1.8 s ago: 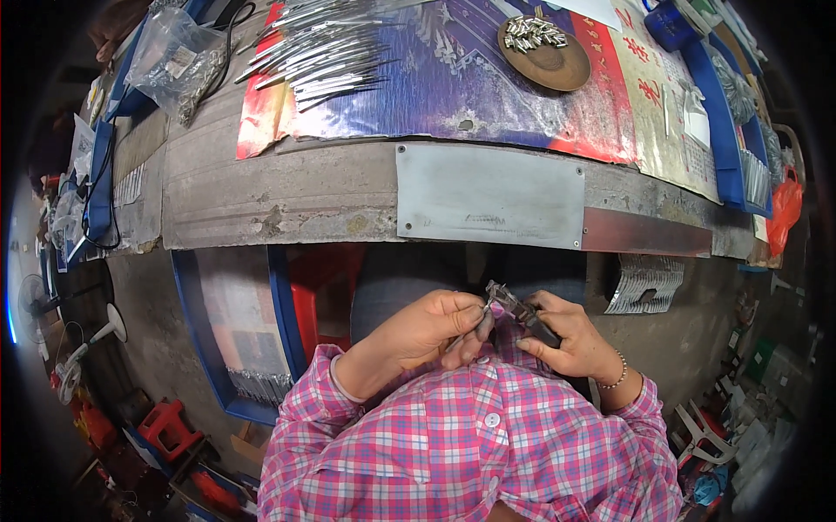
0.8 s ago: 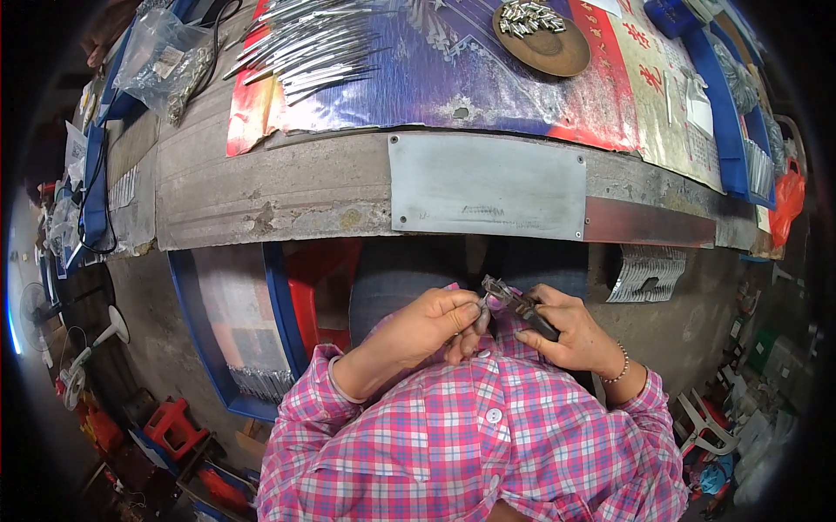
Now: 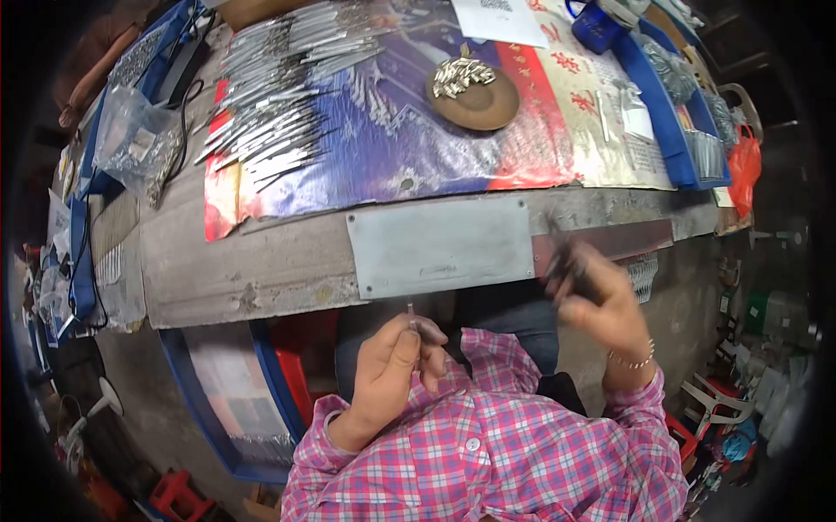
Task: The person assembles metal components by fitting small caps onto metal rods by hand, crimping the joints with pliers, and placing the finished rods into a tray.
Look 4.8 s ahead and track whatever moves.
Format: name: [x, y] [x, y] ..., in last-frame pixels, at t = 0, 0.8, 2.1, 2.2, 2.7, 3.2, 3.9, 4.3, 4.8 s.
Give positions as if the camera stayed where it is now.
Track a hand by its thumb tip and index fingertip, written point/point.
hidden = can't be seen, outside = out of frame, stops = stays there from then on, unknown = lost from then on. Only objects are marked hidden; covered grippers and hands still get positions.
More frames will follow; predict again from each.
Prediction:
black-handled pliers: [564, 258] [566, 99] stops
thin silver metal rod: [413, 324] [479, 320] [465, 340] [464, 340] [467, 342] [463, 344] [461, 348] [463, 352] [443, 348]
left hand: [415, 331]/[442, 340] [468, 324]/[487, 343] [465, 351]/[473, 367] [461, 349]/[470, 365] [464, 348]/[473, 368] [459, 350]/[470, 369] [456, 357]/[463, 376] [461, 359]/[466, 378] [438, 358]/[442, 367]
right hand: [558, 307]/[566, 291] [489, 310]/[478, 302] [503, 291]/[493, 289] [493, 300]/[484, 296] [476, 318]/[481, 315] [475, 322]/[478, 321] [475, 330]/[476, 324] [482, 319]/[487, 316] [454, 346]/[449, 334]

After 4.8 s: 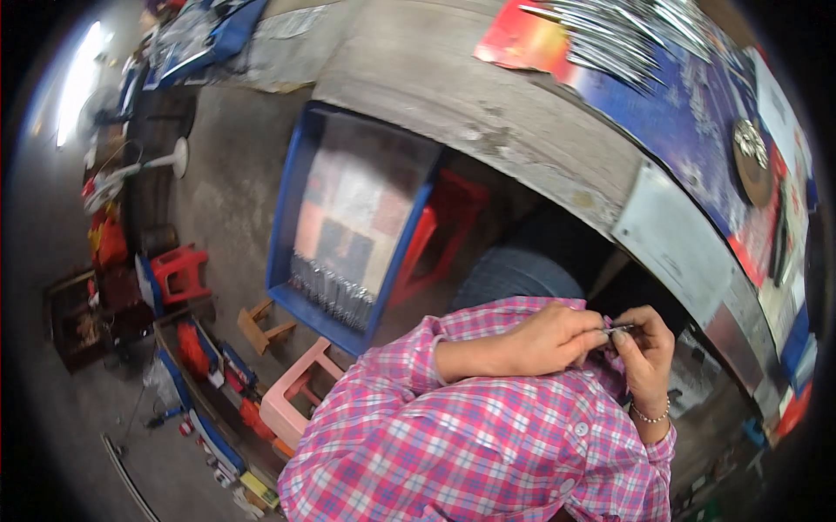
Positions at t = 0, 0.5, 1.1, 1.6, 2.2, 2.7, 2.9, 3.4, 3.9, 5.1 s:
thin silver metal rod: [609, 330] [462, 277] hidden hidden hidden hidden hidden hidden hidden hidden
thin silver metal rod: hidden hidden hidden hidden hidden hidden hidden [736, 157] [633, 315] [619, 319]
left hand: [601, 336]/[593, 345] [451, 275]/[462, 267] [336, 293]/[326, 289] [475, 233]/[481, 216] [672, 26]/[670, 16] [675, 39]/[677, 36] [677, 36]/[679, 35] [730, 173]/[738, 151] [634, 314]/[650, 299] [611, 334]/[625, 321]
right hand: [619, 336]/[620, 322] [552, 310]/[551, 292] [580, 318]/[583, 305] [691, 308]/[696, 301] [722, 312]/[733, 310] [723, 313]/[739, 310] [723, 311]/[738, 308] [725, 309]/[736, 308] [773, 261]/[775, 256] [759, 150]/[758, 136]

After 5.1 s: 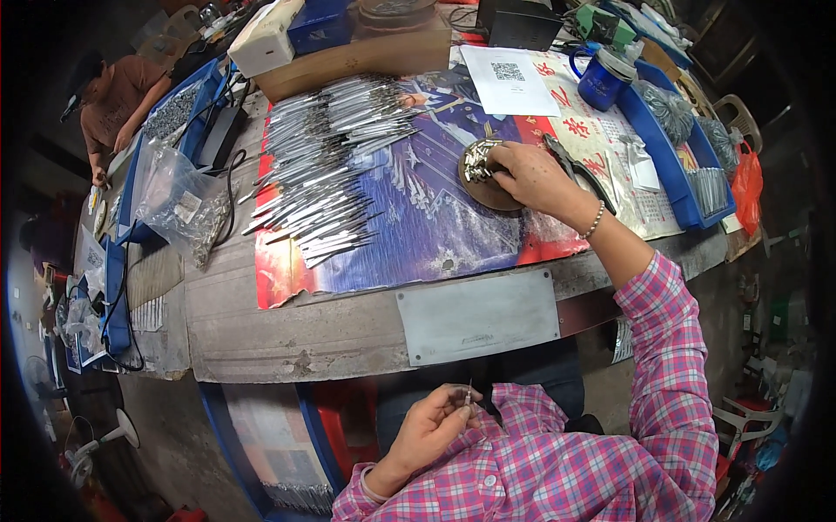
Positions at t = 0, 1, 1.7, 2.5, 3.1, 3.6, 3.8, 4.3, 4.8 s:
thin silver metal rod: [468, 399] [501, 393] [501, 397] [502, 400] [498, 402] [477, 379] [497, 399] [480, 386] [478, 392]
small silver metal cap: hidden [508, 347] [509, 384] [510, 387] [505, 388] [500, 390] [498, 390] [476, 371] hidden
left hand: [467, 413]/[475, 395] [497, 400]/[510, 389] [500, 401]/[506, 395] [500, 403]/[503, 398] [505, 408]/[505, 409] [496, 390]/[491, 389] [495, 403]/[492, 405] [485, 392]/[478, 382] [495, 390]/[488, 384]
right hand: [499, 172]/[493, 161] [514, 353]/[505, 351] [524, 382]/[513, 373] [507, 393]/[504, 384] [509, 396]/[507, 390] [489, 374]/[501, 373] [493, 382]/[503, 377] [491, 409]/[476, 383] [484, 412]/[475, 406]

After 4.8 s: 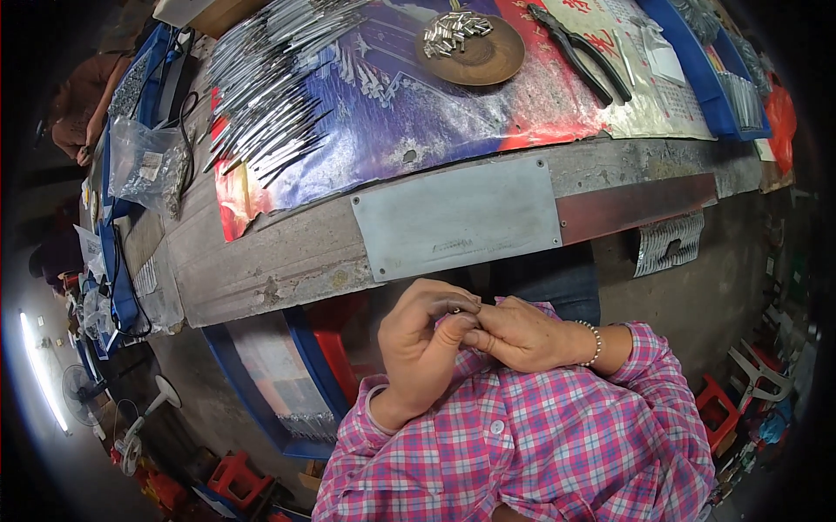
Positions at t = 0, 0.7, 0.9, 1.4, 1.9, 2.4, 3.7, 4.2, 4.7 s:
thin silver metal rod: [458, 315] [455, 330] [465, 362] [458, 329] [449, 304] [480, 350] [483, 332] stops
small silver metal cap: hidden hidden hidden hidden [443, 291] [485, 319] stops
left hand: [475, 315]/[468, 306] [451, 315]/[454, 316] [424, 341]/[453, 343] [457, 322]/[459, 318] [456, 311]/[468, 304] [474, 335]/[496, 356] [482, 336]/[497, 352] [484, 341]/[499, 356] [480, 339]/[492, 361]
right hand: [467, 340]/[461, 330] [456, 347]/[467, 338] [470, 382]/[483, 399] [456, 351]/[461, 348] [482, 330]/[496, 316] [487, 321]/[486, 317] [514, 260]/[504, 262] [493, 307]/[494, 303] [497, 297]/[494, 296]

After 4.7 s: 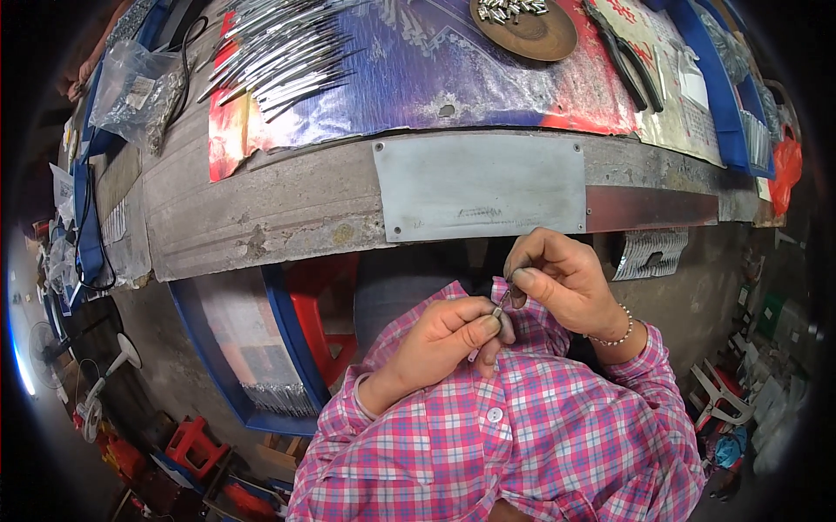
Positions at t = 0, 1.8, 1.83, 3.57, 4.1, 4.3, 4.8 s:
black-handled pliers: [624, 55] [548, 303] [548, 303] [530, 302] [515, 292] stops
thin silver metal rod: [496, 313] [502, 302] [503, 303] [485, 285] [472, 272] [462, 313] [469, 282]
small silver metal cap: [504, 298] [510, 285] [511, 286] [491, 274] [481, 284] [477, 287] [473, 274]
left hand: [494, 317]/[501, 343] [499, 309]/[520, 309] [501, 310]/[520, 310] [487, 289]/[483, 297] [473, 276]/[465, 276] [467, 283]/[477, 299] [476, 290]/[479, 298]
right hand: [523, 274]/[516, 272] [556, 356]/[543, 339] [554, 356]/[542, 339] [527, 333]/[529, 315] [513, 321]/[516, 306] [525, 335]/[526, 318] [520, 325]/[524, 312]

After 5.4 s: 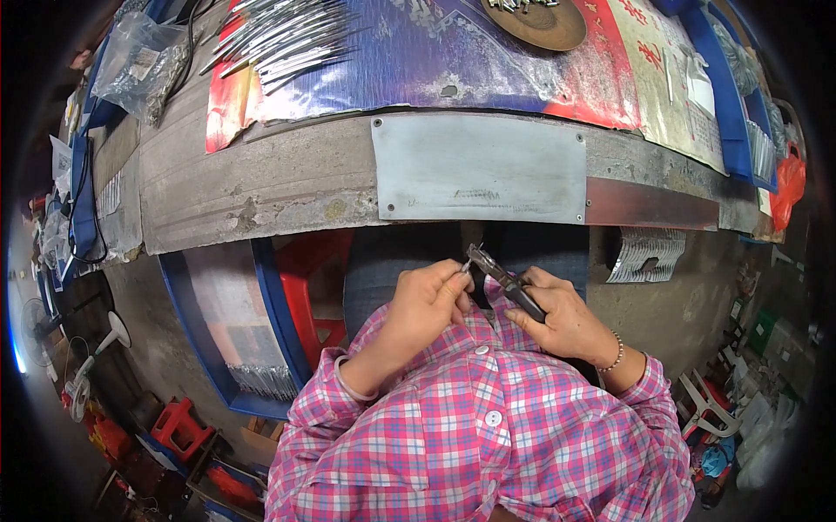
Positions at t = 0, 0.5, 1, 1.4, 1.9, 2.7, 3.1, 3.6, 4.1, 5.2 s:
black-handled pliers: [513, 288] [512, 302] [524, 304] [641, 81] [634, 56] stops
thin silver metal rod: [462, 271] [454, 310] [467, 282] [479, 275] [497, 288] [493, 297] [492, 304] [489, 304] [487, 308] [488, 289]
small silver metal cap: [468, 264] [466, 291] [472, 264] [487, 254] [512, 254] [511, 265] [512, 272] stops
left hand: [468, 279]/[472, 297] [459, 300]/[467, 322] [461, 286]/[477, 308] [474, 282]/[496, 294] [490, 276]/[513, 302] [490, 277]/[512, 307] [488, 282]/[502, 318] [480, 283]/[492, 320] [482, 289]/[490, 329] [485, 304]/[478, 292]
right hand: [513, 317]/[517, 304] [517, 333]/[514, 315] [525, 348]/[528, 329] [631, 104]/[654, 111] [532, 260]/[523, 235] [532, 239]/[516, 247] [523, 255]/[519, 257] [529, 253]/[518, 252] [523, 262]/[521, 257] [512, 286]/[498, 272]

